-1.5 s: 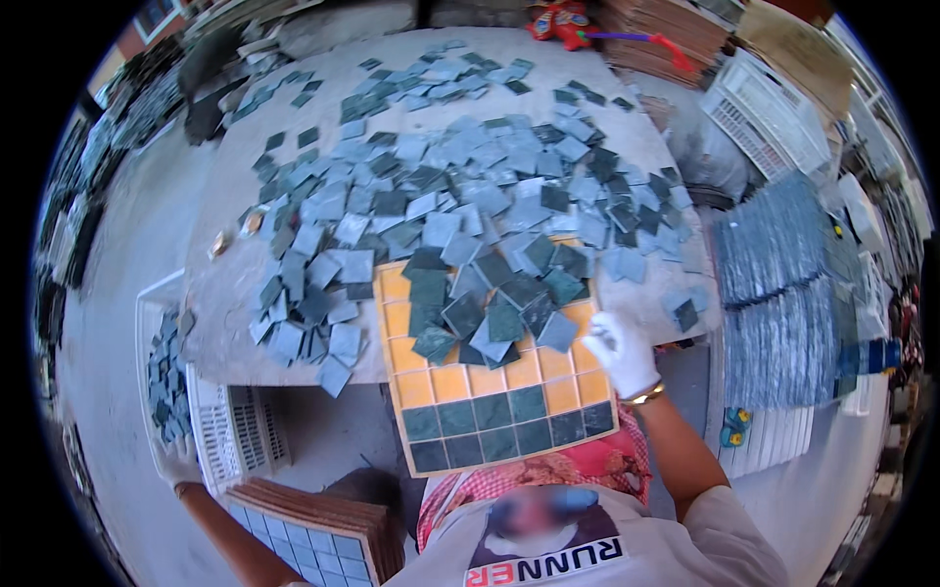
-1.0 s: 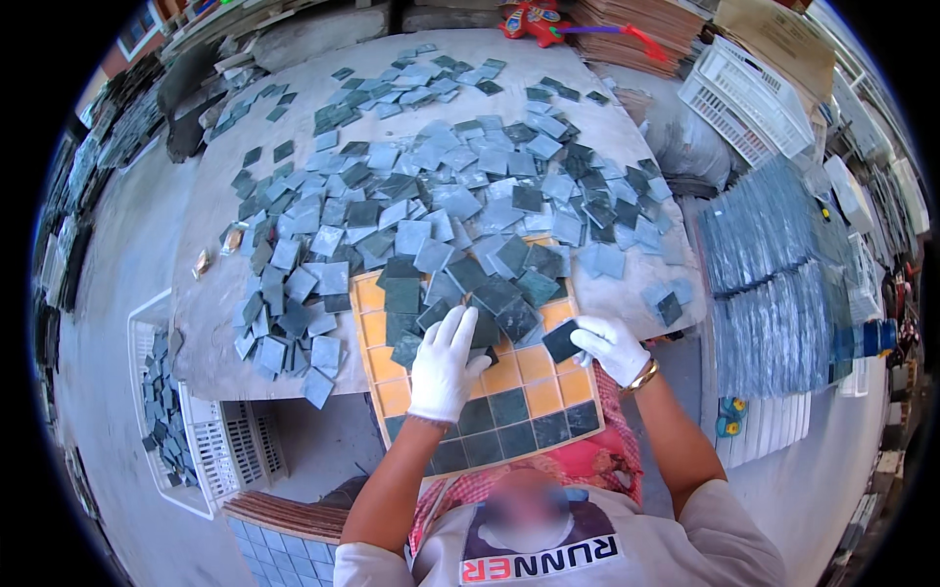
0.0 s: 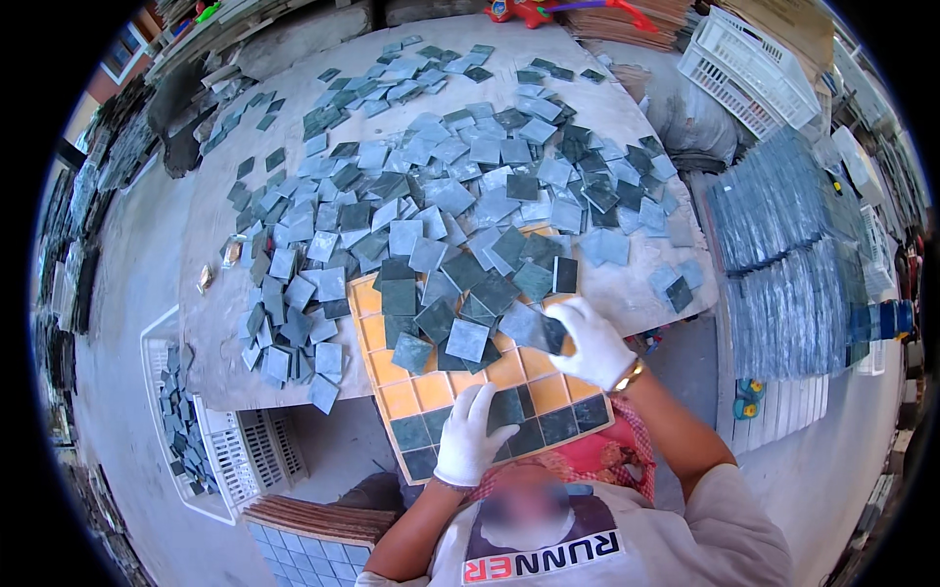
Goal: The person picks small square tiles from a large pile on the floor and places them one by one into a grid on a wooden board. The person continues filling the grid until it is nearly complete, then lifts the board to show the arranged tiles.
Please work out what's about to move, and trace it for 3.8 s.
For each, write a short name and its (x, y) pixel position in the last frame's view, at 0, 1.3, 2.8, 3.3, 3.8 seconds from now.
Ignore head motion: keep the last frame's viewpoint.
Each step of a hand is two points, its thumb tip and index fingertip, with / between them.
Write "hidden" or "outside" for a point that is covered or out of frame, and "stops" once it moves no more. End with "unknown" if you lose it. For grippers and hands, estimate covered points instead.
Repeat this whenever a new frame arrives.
left hand: (515, 429)/(492, 388) (525, 354)/(510, 319) (486, 386)/(481, 358) (460, 392)/(488, 371) (395, 349)/(380, 321)
right hand: (552, 352)/(551, 312) (554, 359)/(546, 324) (514, 318)/(501, 293) (538, 292)/(542, 285) (524, 296)/(520, 268)

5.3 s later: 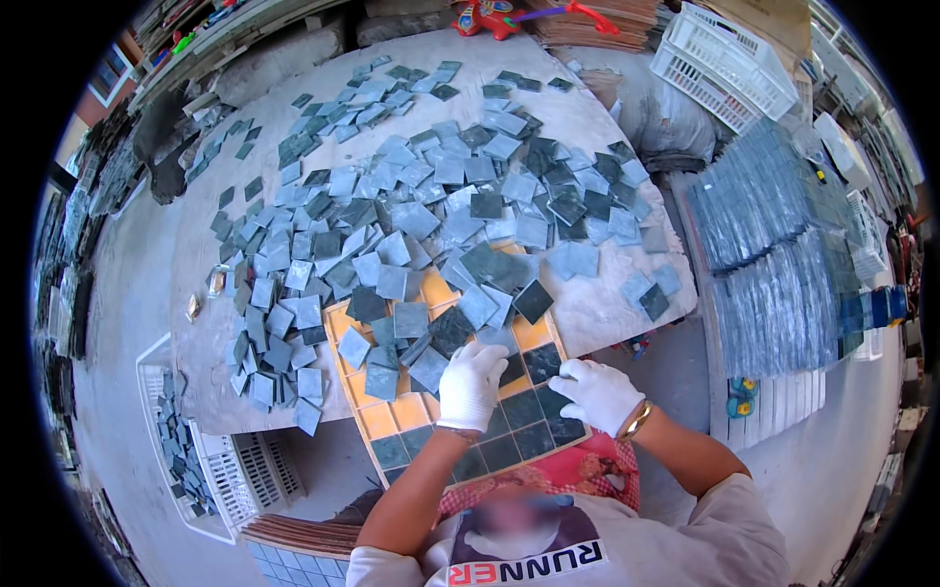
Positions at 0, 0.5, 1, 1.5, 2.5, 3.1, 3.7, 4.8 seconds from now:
blue-grey square tile: hidden hidden hidden hidden (428, 392) (425, 409) (420, 410) (399, 408)
blue-grey square tile: hidden hidden hidden hidden hidden hidden (496, 370) (475, 385)
left hand: (502, 363)/(501, 354) (506, 406)/(506, 379) (461, 370)/(440, 331) (436, 375)/(412, 338) (428, 414)/(410, 380) (426, 433)/(411, 399) (404, 417)/(408, 404) (384, 408)/(387, 394)
right hand: (566, 409)/(557, 383) (514, 349)/(502, 333) (504, 350)/(498, 323) (505, 339)/(499, 326) (507, 353)/(509, 317) (478, 368)/(487, 332) (497, 358)/(491, 354) (465, 405)/(457, 360)

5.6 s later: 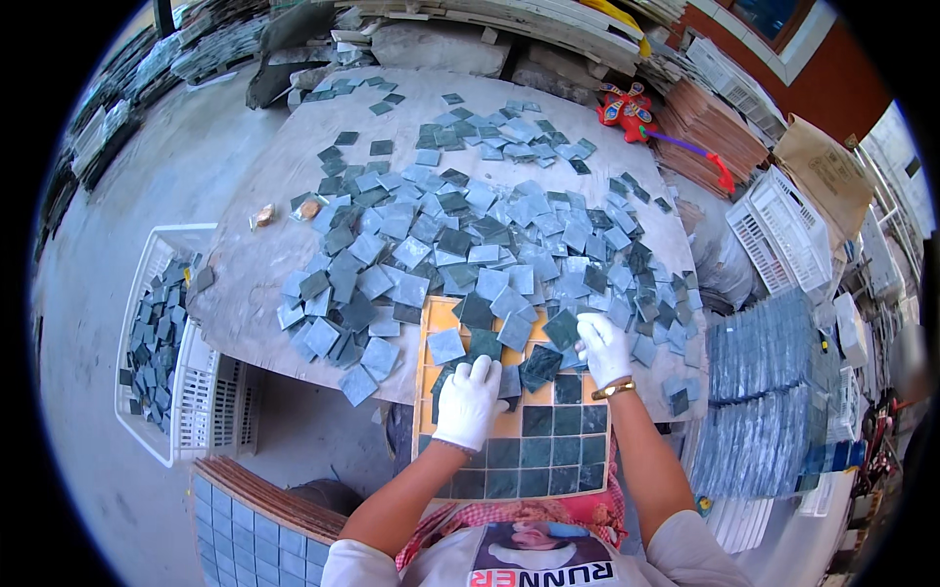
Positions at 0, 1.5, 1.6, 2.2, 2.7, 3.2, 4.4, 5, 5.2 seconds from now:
blue-grey square tile: hidden (444, 425) (446, 420) (443, 414) (443, 414) hidden (395, 415) (293, 414) hidden
dark green square tile: hidden hidden hidden hidden (467, 369) (467, 369) (452, 394) (437, 417) (437, 417)
left hand: (500, 404)/(497, 371) (438, 443)/(438, 415) (439, 440)/(440, 415) (367, 425)/(369, 423) (279, 403)/(280, 395) (431, 420)/(431, 407) (393, 437)/(377, 399) (284, 430)/(265, 402) (154, 372)/(126, 351)
right hand: (581, 323)/(574, 318) (482, 390)/(490, 380) (493, 382)/(497, 377) (463, 402)/(468, 366) (483, 437)/(482, 402) (470, 411)/(470, 392) (461, 416)/(467, 378) (459, 415)/(459, 386) (461, 372)/(452, 353)

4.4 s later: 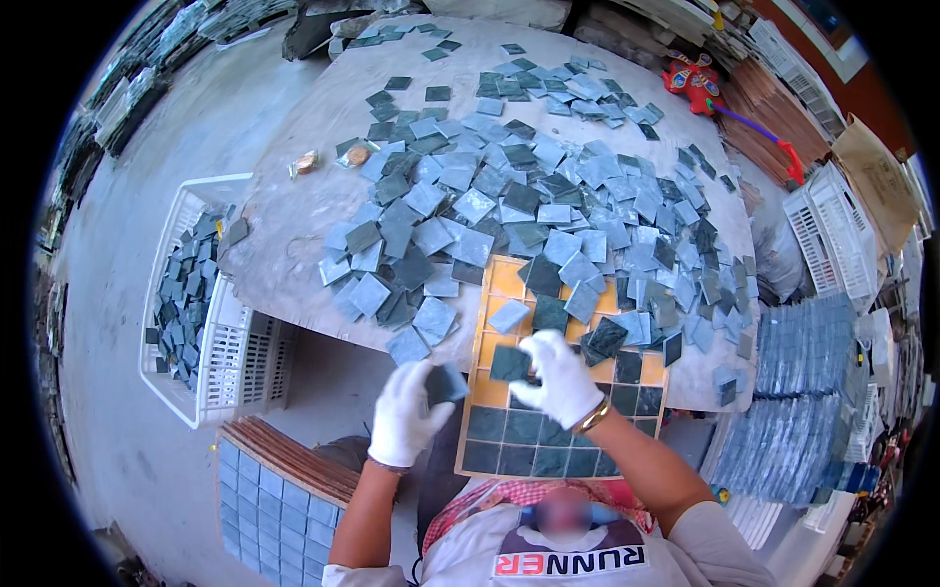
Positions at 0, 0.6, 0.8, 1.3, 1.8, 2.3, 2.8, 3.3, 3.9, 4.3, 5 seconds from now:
light blue square tile: (508, 316) (508, 316) (507, 328) (498, 352) (499, 352) (499, 352) (499, 352) hidden hidden hidden hidden
blue-grey square tile: (445, 383) (331, 377) hidden hidden hidden hidden hidden hidden hidden hidden hidden
veined dark green square tile: (604, 339) (604, 339) (604, 339) (604, 339) (604, 339) (604, 339) (604, 339) (604, 339) (604, 339) (604, 339) (610, 317)
dark green square tile: (540, 274) (540, 274) (540, 274) (540, 274) (540, 274) (540, 274) (540, 274) (530, 274) (562, 290) stops
dark green square tile: (510, 364) (492, 388) (492, 388) (492, 388) (492, 388) (492, 388) (492, 388) hidden hidden hidden hidden
dark green square tile: (549, 314) (549, 314) (549, 314) (549, 314) (549, 314) (506, 305) (507, 315) hidden hidden hidden hidden
left hand: (441, 405)/(427, 365) (320, 393)/(301, 364) (178, 332)/(148, 313) (430, 373)/(425, 346) (507, 371)/(496, 325) (469, 372)/(467, 353) (497, 329)/(494, 294) (501, 353)/(501, 314) (530, 319)/(528, 271) (502, 312)/(509, 272) (535, 333)/(547, 282)
right hand: (515, 387)/(526, 347) (513, 386)/(517, 355) (520, 340)/(512, 319) (511, 339)/(506, 326) (544, 336)/(557, 296) (501, 326)/(515, 286) (570, 316)/(575, 302) (527, 293)/(543, 272) (583, 280)/(600, 253) (612, 281)/(627, 245) (595, 331)/(600, 291)

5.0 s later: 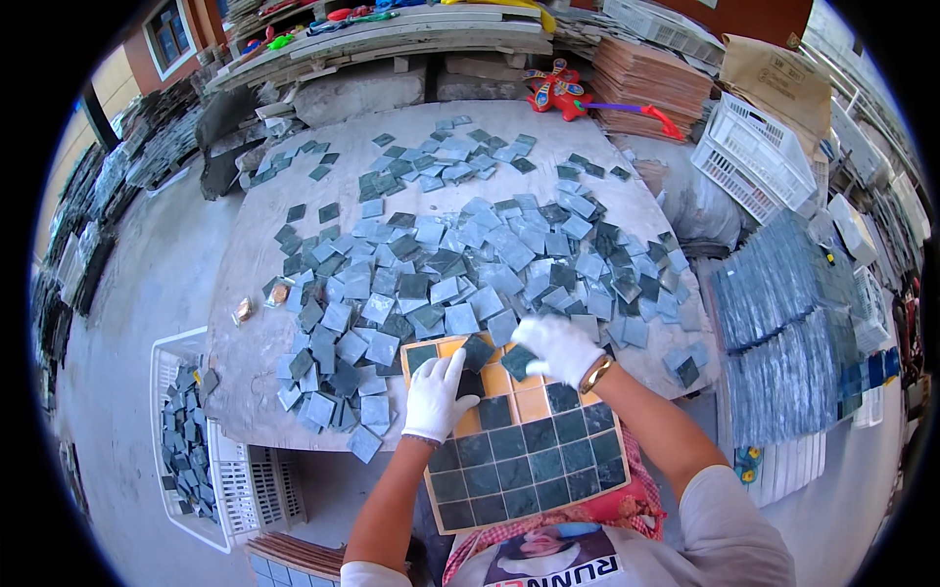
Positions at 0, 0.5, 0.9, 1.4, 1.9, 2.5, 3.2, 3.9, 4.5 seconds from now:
dark green square tile: (474, 351) (474, 351) (474, 351) (471, 354) (473, 348) (497, 345) hidden hidden hidden
dark green square tile: hidden hidden hidden hidden hidden hidden (483, 330) (497, 348) (497, 348)
left hand: (471, 395)/(461, 349) (471, 393)/(469, 350) (413, 411)/(418, 406) (224, 436)/(215, 419) (474, 366)/(452, 336) (453, 365)/(446, 335) (456, 404)/(449, 381) (472, 410)/(457, 384) (447, 398)/(448, 384)
right hand: (526, 373)/(515, 337) (538, 380)/(528, 348) (524, 395)/(521, 359) (480, 350)/(478, 339) (483, 366)/(500, 338) (513, 363)/(517, 336) (495, 341)/(501, 323) (524, 327)/(526, 310) (501, 403)/(492, 393)

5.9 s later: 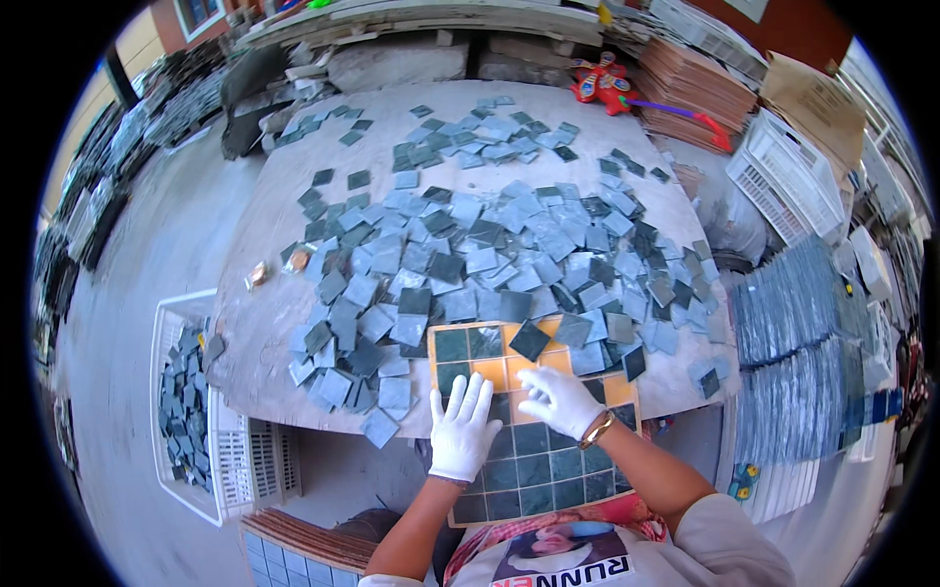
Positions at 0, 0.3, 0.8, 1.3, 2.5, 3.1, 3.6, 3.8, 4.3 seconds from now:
dark green square tile: (529, 340) (523, 339) (557, 327) (549, 331) (485, 345) hidden hidden hidden hidden
left hand: (493, 423)/(486, 386) (494, 424)/(485, 389) (517, 413)/(520, 386) (547, 346)/(548, 310) (495, 365)/(491, 314) (489, 393)/(485, 359) (511, 413)/(501, 380) (514, 423)/(505, 382) (516, 424)/(500, 381)
right hand: (523, 405)/(523, 379) (516, 363)/(531, 327) (610, 340)/(619, 309) (618, 326)/(632, 295) (542, 382)/(542, 374) (527, 413)/(532, 392) (578, 344)/(587, 323) (593, 323)/(597, 312) (519, 362)/(520, 358)

